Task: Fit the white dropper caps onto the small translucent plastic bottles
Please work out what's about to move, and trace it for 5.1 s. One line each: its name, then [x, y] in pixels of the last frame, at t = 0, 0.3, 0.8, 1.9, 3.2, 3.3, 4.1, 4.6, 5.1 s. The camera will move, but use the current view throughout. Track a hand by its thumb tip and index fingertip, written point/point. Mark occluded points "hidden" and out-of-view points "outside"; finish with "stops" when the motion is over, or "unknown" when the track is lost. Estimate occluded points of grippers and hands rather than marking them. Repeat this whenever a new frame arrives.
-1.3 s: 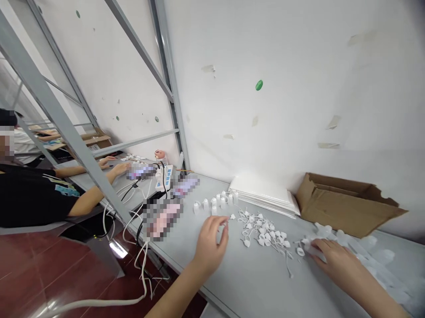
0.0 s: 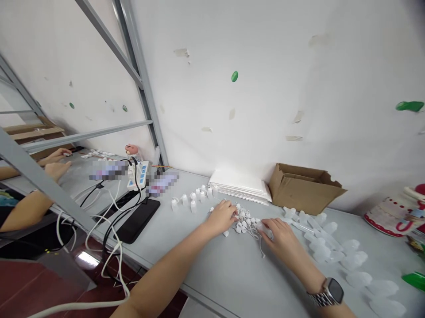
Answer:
small translucent plastic bottle: [264, 228] [261, 226] [263, 227] [267, 222] [256, 219] [256, 219] [258, 221] [257, 221] [257, 224]
white dropper cap: hidden hidden [234, 207] [234, 205] [244, 210] [244, 210] [252, 213] stops
left hand: [238, 218]/[237, 217] [237, 218]/[239, 217] [240, 210]/[237, 210] [240, 204]/[236, 203] [247, 211]/[247, 209] [247, 211]/[246, 209] [250, 213]/[256, 214] [250, 213]/[260, 212] [250, 217]/[258, 216]

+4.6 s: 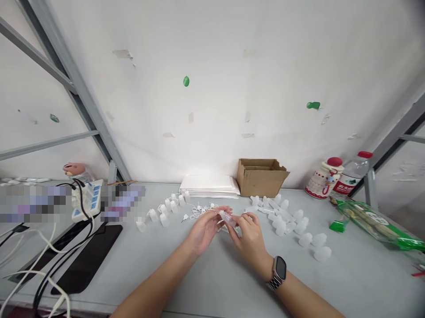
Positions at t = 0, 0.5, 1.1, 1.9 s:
right hand: [231, 223]/[227, 221] [227, 227]/[227, 227] [224, 224]/[228, 230] [228, 224]/[229, 236]

